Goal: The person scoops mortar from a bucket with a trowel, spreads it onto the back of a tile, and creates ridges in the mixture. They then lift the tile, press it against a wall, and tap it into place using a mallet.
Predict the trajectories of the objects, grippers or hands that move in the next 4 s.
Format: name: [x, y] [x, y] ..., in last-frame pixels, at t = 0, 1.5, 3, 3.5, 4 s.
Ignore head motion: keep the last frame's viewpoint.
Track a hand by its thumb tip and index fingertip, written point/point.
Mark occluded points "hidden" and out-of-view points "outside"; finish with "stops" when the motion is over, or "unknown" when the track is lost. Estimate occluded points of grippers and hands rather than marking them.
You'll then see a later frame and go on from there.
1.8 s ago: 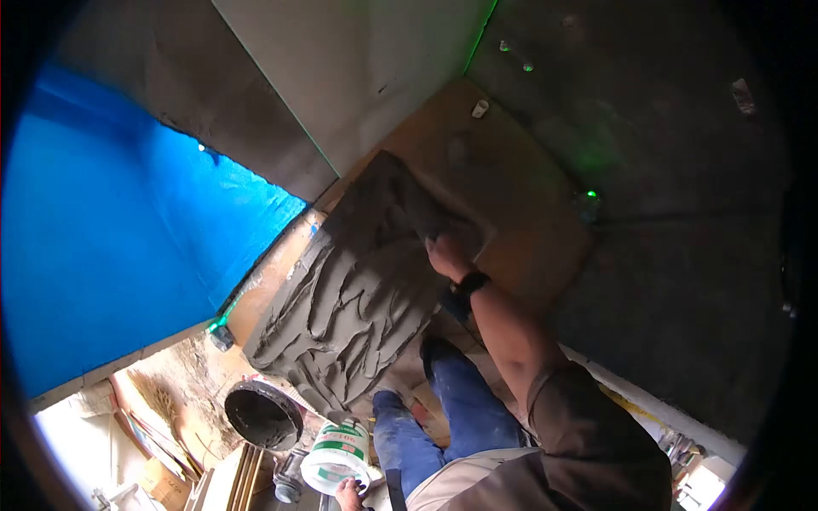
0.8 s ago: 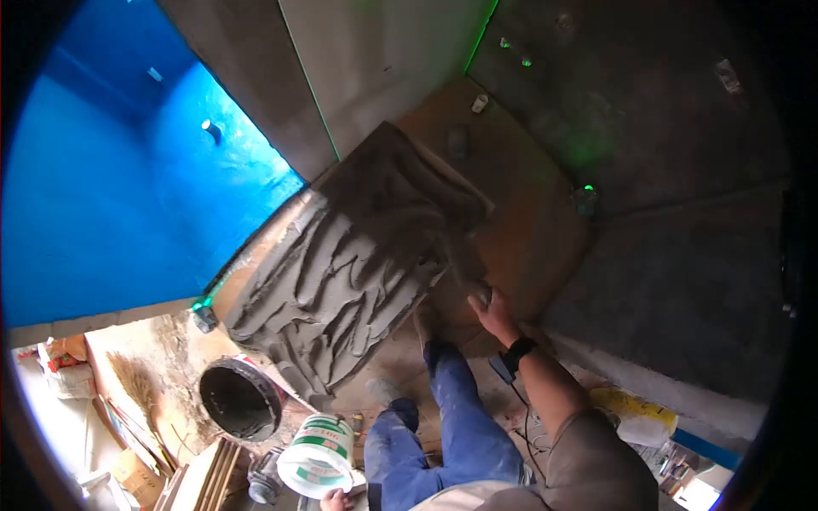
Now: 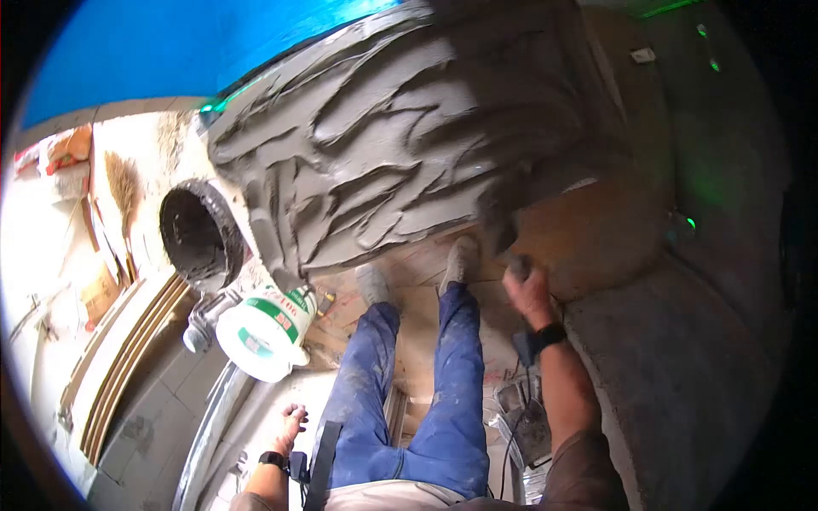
mortar trowel: [500, 227] [326, 296] outside [209, 142] [197, 155]
left hand: [303, 408]/[306, 411] [280, 418]/[285, 415] [267, 403]/[273, 404] [247, 392]/[253, 389] [248, 399]/[254, 395]
right hand: [507, 273]/[514, 265] [367, 338]/[390, 328] [572, 9]/[559, 29] [220, 166]/[221, 187] [211, 191]/[230, 178]

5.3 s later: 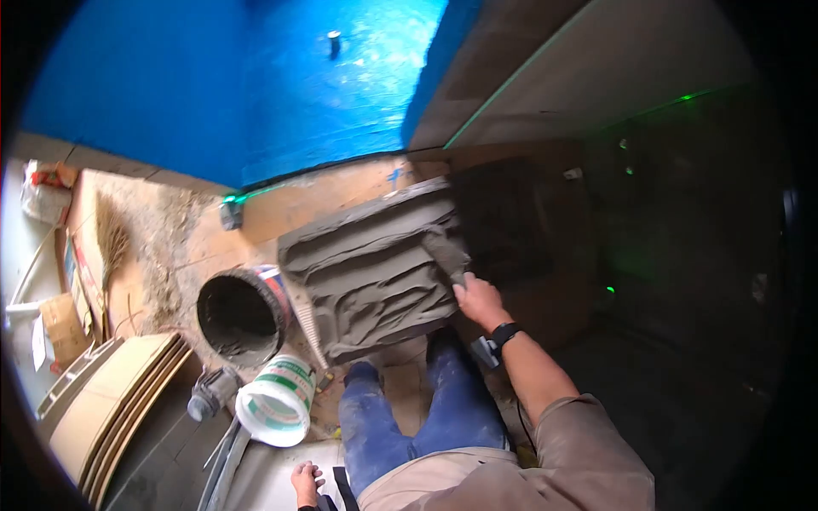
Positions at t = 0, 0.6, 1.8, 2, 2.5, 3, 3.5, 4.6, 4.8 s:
mortar trowel: [445, 254] [502, 223] [534, 254] [524, 253] [356, 354] [511, 293] [524, 275] [343, 360] [346, 357]
left hand: [311, 466]/[312, 464] [345, 447]/[346, 446] [348, 440]/[348, 440] [346, 442]/[347, 442] [315, 462]/[316, 459] [330, 450]/[331, 450] [345, 440]/[346, 440] [339, 473]/[341, 471] [332, 469]/[334, 466]
right hand: [456, 286]/[467, 282] [508, 238]/[498, 252] [545, 274]/[545, 281] [529, 265]/[520, 279] [373, 381]/[386, 377] [515, 321]/[523, 312] [531, 294]/[522, 308] [364, 375]/[381, 385] [369, 363]/[386, 376]

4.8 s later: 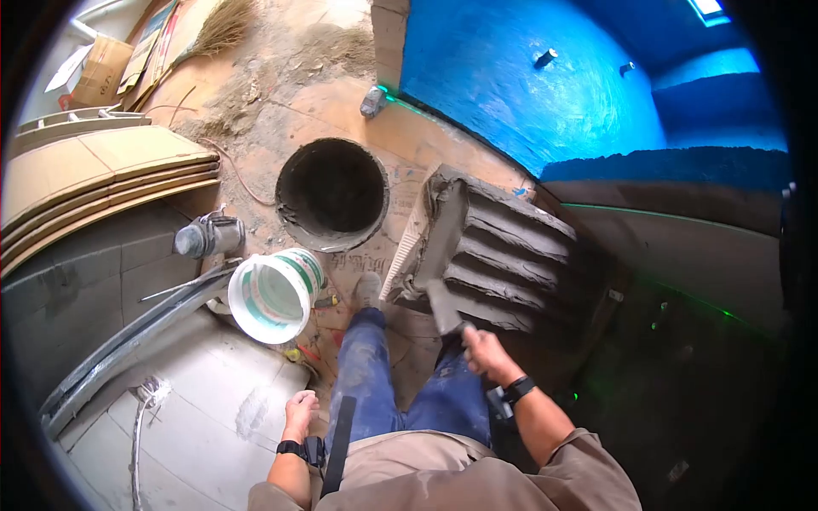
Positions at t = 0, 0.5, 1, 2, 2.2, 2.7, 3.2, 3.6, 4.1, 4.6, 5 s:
mortar trowel: [445, 308] [459, 310] [541, 244] [535, 342] [590, 289] [557, 355] [600, 291] [566, 359] [544, 372] [623, 286] [606, 244]
left hand: [313, 397]/[313, 394] [320, 401]/[318, 398] [329, 395]/[327, 391] [374, 378]/[373, 376] [375, 376]/[373, 374] [391, 375]/[389, 374] [387, 379]/[383, 377] [400, 364]/[396, 364] [361, 343]/[355, 341] [381, 355]/[375, 356] [393, 379]/[387, 381]
right hand: [468, 326]/[466, 345] [471, 332]/[472, 344] [548, 269]/[537, 290] [548, 361]/[537, 372] [591, 306]/[580, 317] [565, 371]/[557, 383] [593, 312]/[590, 316] [559, 375]/[558, 379] [527, 388]/[532, 391] [616, 296]/[609, 305] [608, 266]/[598, 272]

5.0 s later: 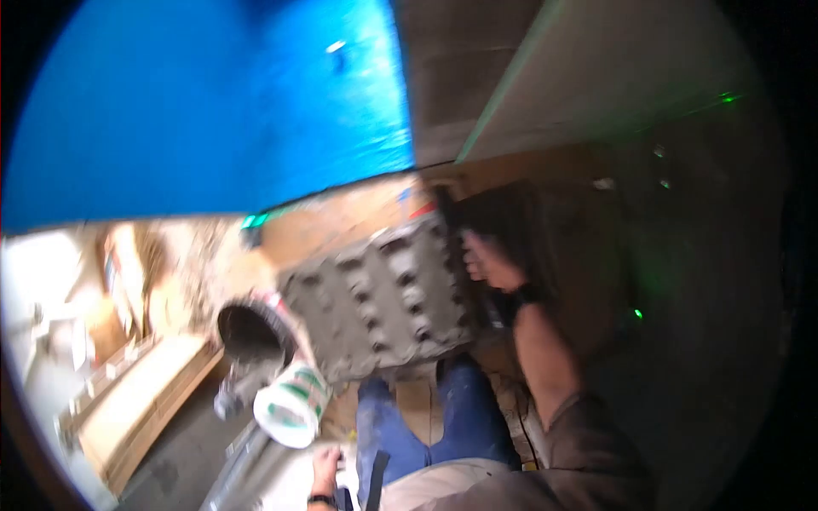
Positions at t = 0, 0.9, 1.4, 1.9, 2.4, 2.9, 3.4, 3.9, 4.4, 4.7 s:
mortar trowel: [449, 213] [252, 379] [266, 361] [275, 369] [280, 375] [270, 343] [236, 386] [335, 358] [524, 306] [552, 304]
left hand: [337, 450]/[339, 451] [291, 456]/[295, 453] [301, 466]/[305, 463] [332, 485]/[336, 482] [328, 484]/[332, 480] [334, 491]/[337, 488] [311, 477]/[315, 474] [321, 478]/[324, 475] [344, 469]/[346, 466] [342, 473]/[341, 472]
right hand: [470, 235]/[468, 250] [262, 406]/[270, 391] [269, 386]/[283, 378] [291, 400]/[295, 391] [300, 408]/[301, 396] [267, 348]/[273, 345] [253, 417]/[262, 411] [341, 398]/[345, 399] [508, 342]/[517, 336] [531, 351]/[536, 344]

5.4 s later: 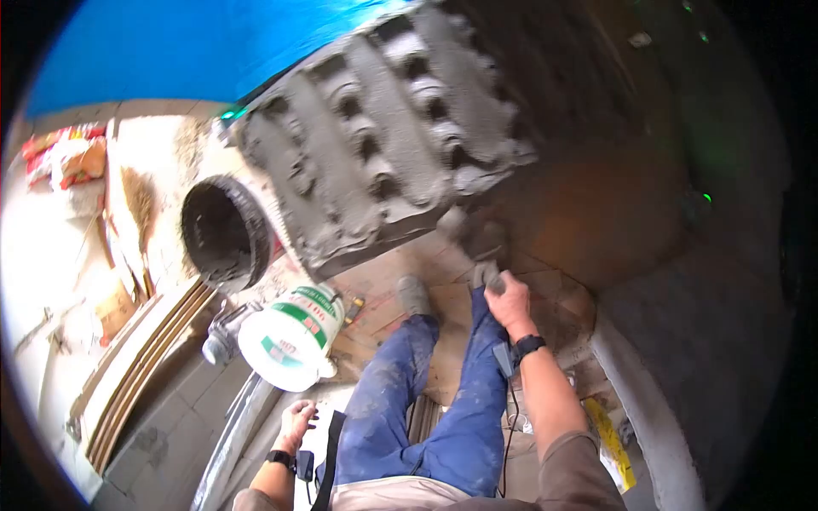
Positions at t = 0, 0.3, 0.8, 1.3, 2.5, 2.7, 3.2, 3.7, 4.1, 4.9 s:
mortar trowel: [477, 239] [371, 319] outside outside [238, 267] [238, 267] [238, 267] [238, 267] [238, 267] hidden
large rectangular tile with mortared back: [441, 115] [441, 115] [441, 115] [441, 115] [441, 115] [441, 115] [441, 115] [438, 119] [446, 113] [381, 20]
left hand: [313, 405]/[315, 406] [313, 417]/[317, 417] [314, 426]/[319, 422] [348, 426]/[352, 422] [255, 334]/[265, 329] [265, 290]/[276, 286] [253, 226]/[277, 226] [265, 233]/[280, 229] [261, 234]/[282, 229] [140, 205]/[160, 188]
right hand: [486, 287]/[498, 280] [415, 358]/[421, 345] [297, 225]/[319, 188] [420, 6]/[436, 13] [299, 213]/[328, 206] [656, 133]/[648, 155] [650, 78]/[650, 94] [654, 92]/[654, 101] [627, 55]/[640, 82] unknown

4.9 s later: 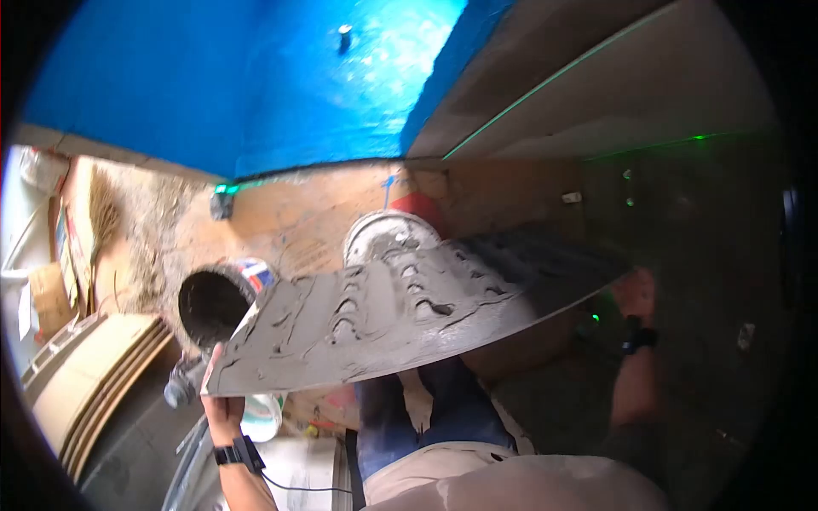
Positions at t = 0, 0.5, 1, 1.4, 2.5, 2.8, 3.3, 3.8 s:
large rectangular tile with mortared back: [422, 307] [432, 274] [504, 291] [663, 359] hidden hidden hidden hidden
left hand: [213, 362]/[222, 343] [239, 311]/[233, 295] [239, 272]/[237, 254] [95, 334]/[99, 272] unknown
right hand: [644, 283]/[634, 268] [585, 226]/[581, 215] [613, 256]/[606, 236] [720, 367]/[718, 335] unknown

